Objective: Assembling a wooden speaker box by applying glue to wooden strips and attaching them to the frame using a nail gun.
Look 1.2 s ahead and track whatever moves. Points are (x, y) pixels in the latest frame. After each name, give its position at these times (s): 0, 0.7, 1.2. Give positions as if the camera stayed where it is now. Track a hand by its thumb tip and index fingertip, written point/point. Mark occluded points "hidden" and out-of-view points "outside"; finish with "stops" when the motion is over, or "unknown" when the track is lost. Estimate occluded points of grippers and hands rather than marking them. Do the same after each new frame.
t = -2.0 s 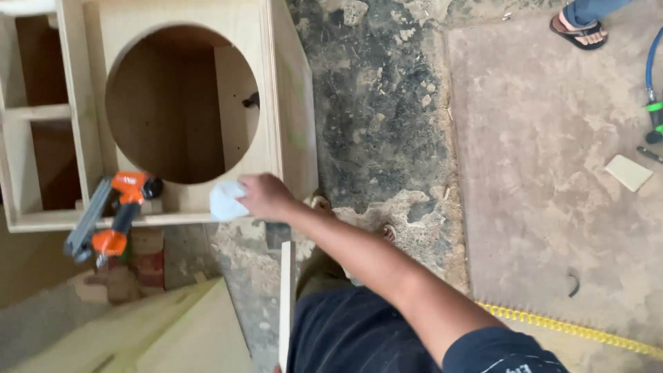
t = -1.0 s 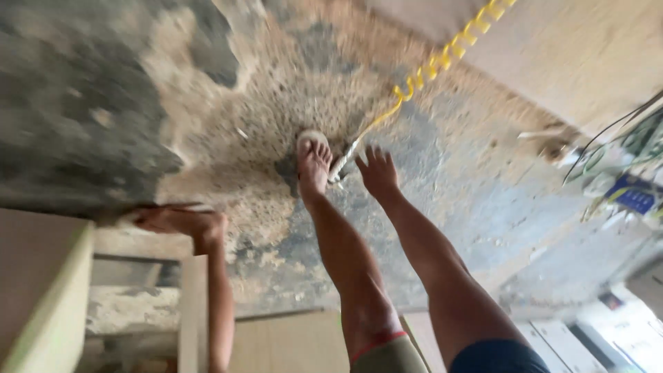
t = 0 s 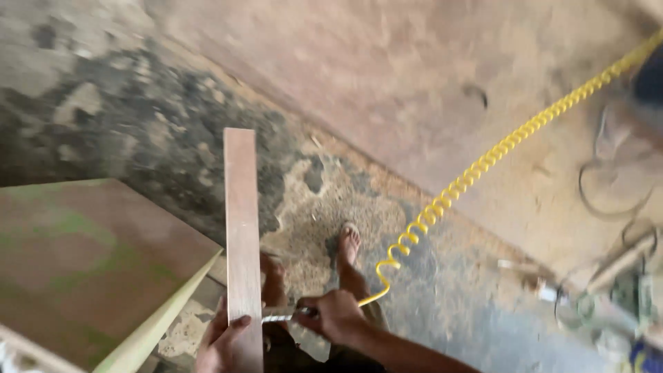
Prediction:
long wooden strip: (242, 254) outside outside
yellow coiled air hose: (492, 155) outside hidden
metal air blow gun: (278, 315) outside outside
left hand: (247, 320)/(247, 291) outside outside
right hand: (296, 315)/(303, 311) outside outside

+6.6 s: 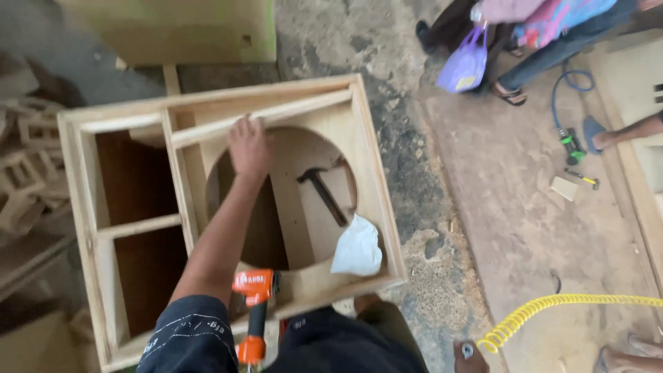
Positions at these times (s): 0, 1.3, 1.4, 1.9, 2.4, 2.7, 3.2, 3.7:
orange pneumatic nail gun: (254, 311) (268, 287) (288, 290) (384, 232) (425, 239) (437, 241) (471, 219) (476, 214)
long wooden strip: (263, 117) (288, 127) stops
yellow coiled air hose: (549, 304) (549, 298) (540, 304) (581, 315) (590, 316) (539, 316) (537, 318) (510, 319)
left hand: (271, 140)/(264, 123) (284, 294)/(279, 300) (301, 286)/(305, 293) (405, 231)/(410, 239) (449, 237)/(445, 245) (465, 241)/(445, 241) (506, 259)/(484, 240) (482, 275)/(478, 273)
right hand: (461, 335)/(460, 347) (457, 272)/(447, 271) (442, 287)/(430, 285) (449, 286)/(443, 293) (442, 262)/(443, 281) (475, 259)/(451, 243) (469, 230)/(466, 230) (472, 216)/(455, 213)

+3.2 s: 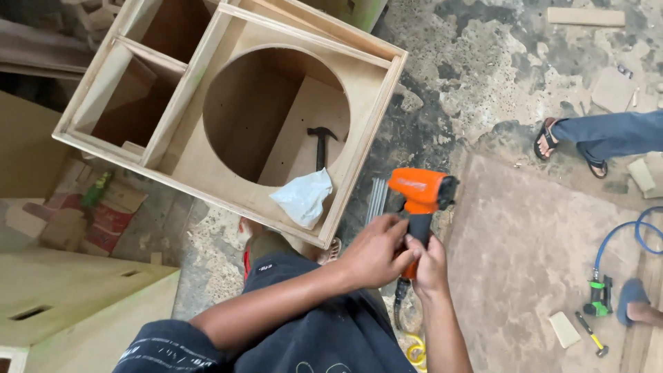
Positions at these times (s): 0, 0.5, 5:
yellow coiled air hose: (415, 352) (390, 336) hidden
left hand: (413, 253)/(407, 230) (376, 243)/(377, 243) outside
right hand: (410, 233)/(408, 233) (420, 220)/(408, 212) unknown

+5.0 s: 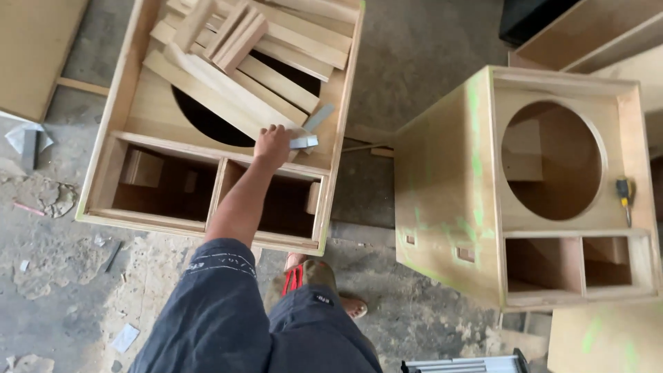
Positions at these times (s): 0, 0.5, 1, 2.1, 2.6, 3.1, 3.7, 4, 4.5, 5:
strip of brad nails: (304, 142) (306, 140) (358, 148) outside outside outside outside outside outside outside
left hand: (288, 148)/(289, 135) (292, 141)/(290, 138) (358, 151)/(356, 147) outside outside outside outside outside outside outside

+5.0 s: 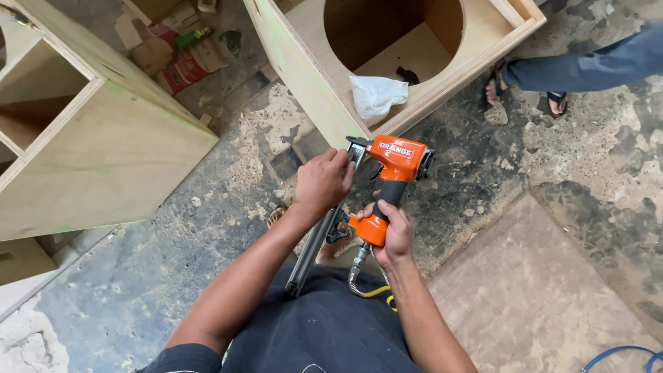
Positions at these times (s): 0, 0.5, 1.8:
orange pneumatic nail gun: (379, 191) (385, 194) (399, 202)
yellow coiled air hose: (387, 297) (393, 299) (422, 340)
left hand: (353, 164)/(343, 167) (360, 171)/(352, 176) (354, 279)/(371, 234)
right hand: (380, 203)/(376, 194) (388, 207)/(383, 198) (403, 221)/(394, 213)

